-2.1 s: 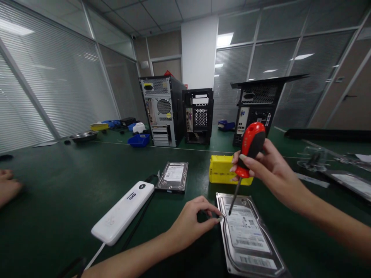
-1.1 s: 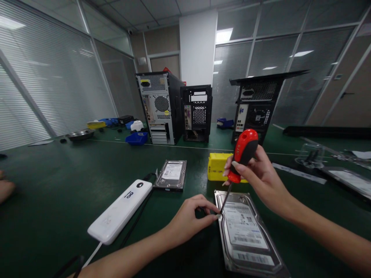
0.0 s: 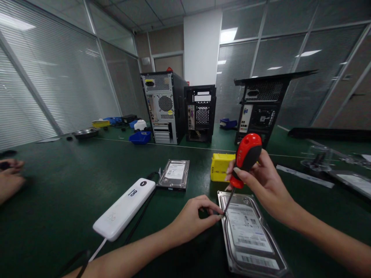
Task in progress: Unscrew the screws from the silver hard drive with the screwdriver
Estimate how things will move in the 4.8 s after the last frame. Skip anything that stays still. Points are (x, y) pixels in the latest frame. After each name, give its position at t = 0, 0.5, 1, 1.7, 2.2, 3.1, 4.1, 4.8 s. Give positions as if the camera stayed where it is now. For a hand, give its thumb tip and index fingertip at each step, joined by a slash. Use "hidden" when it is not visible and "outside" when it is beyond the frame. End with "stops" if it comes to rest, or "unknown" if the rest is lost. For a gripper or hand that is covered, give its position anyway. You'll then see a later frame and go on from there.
red and black screwdriver: (243, 165) (243, 167) (239, 166) (234, 164) (230, 161) (233, 163) (234, 166) (233, 167)
left hand: (221, 218)/(224, 214) (220, 219)/(224, 215) (218, 218)/(225, 216) (229, 219)/(225, 217) stops
right hand: (237, 171)/(239, 156) (232, 174)/(239, 156) (231, 169)/(237, 134) (230, 156)/(226, 134) (227, 147)/(218, 137) (233, 143)/(220, 138) (228, 154)/(224, 142) (236, 144)/(224, 145)

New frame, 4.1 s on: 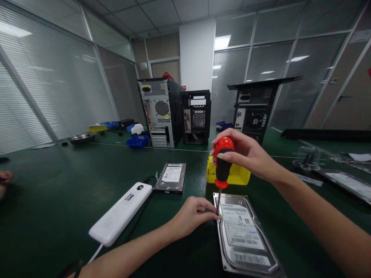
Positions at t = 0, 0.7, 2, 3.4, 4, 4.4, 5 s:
left hand: (222, 219)/(219, 218) (224, 220)/(218, 215) (224, 221)/(217, 214) (223, 220)/(218, 219) (223, 221)/(218, 213) (218, 226)/(220, 217) (215, 220)/(218, 217)
right hand: (217, 156)/(214, 145) (224, 147)/(214, 147) (218, 153)/(210, 147) (223, 143)/(215, 146) (225, 144)/(211, 147) (221, 153)/(222, 148) (217, 156)/(217, 148)

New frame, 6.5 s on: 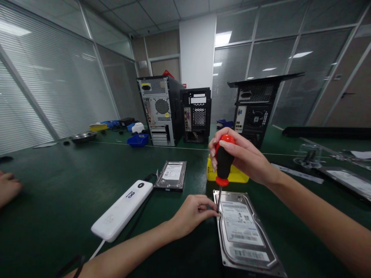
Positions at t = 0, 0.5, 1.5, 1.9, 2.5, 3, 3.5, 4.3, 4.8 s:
left hand: (220, 216)/(219, 216) (222, 218)/(216, 211) (222, 216)/(220, 215) (223, 217)/(218, 214) (223, 217)/(218, 214) (223, 218)/(218, 213) (223, 218)/(218, 214) (217, 223)/(218, 214) (215, 217)/(217, 214)
right hand: (223, 145)/(218, 145) (223, 144)/(219, 145) (230, 137)/(212, 139) (225, 143)/(219, 146) (230, 140)/(217, 140) (219, 147)/(217, 143) (223, 145)/(225, 133) (231, 138)/(218, 137) (225, 143)/(225, 142)

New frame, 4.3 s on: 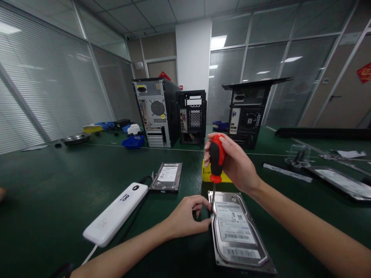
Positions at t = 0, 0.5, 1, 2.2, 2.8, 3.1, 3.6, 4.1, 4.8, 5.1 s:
red and black screwdriver: (217, 162) (219, 163) (221, 163) (225, 166) (222, 167) (218, 167) (217, 166) (222, 165) (219, 165) (222, 164)
left hand: (210, 223)/(212, 214) (209, 217)/(211, 214) stops
right hand: (221, 140)/(210, 138) (216, 144)/(217, 144) (214, 147)/(220, 146) (217, 153)/(224, 149) (213, 148)/(217, 150) (220, 143)/(208, 145) (223, 143)/(207, 148) (229, 140)/(214, 147) (226, 140)/(212, 147) (224, 142)/(219, 148)

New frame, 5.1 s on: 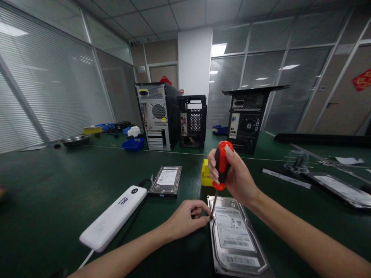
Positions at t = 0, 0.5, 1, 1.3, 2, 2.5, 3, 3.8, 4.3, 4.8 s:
right hand: (224, 147)/(219, 153) (220, 148)/(219, 156) (222, 151)/(216, 156) (232, 147)/(214, 149) (223, 151)/(215, 143) (220, 154)/(212, 151) (214, 157)/(218, 160) (231, 146)/(230, 154) (231, 144)/(229, 153) (231, 142)/(229, 152)

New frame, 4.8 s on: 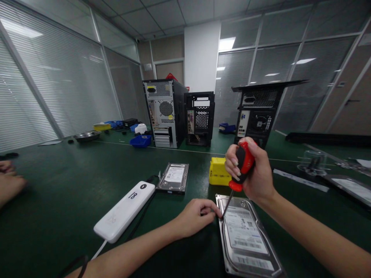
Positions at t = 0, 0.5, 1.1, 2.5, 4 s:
red and black screwdriver: (242, 169) (241, 168) (240, 168) (247, 170) (250, 171)
left hand: (213, 216)/(222, 219) (215, 218)/(221, 219) (218, 225)/(222, 219) (213, 222)/(213, 219) (212, 219)/(213, 215)

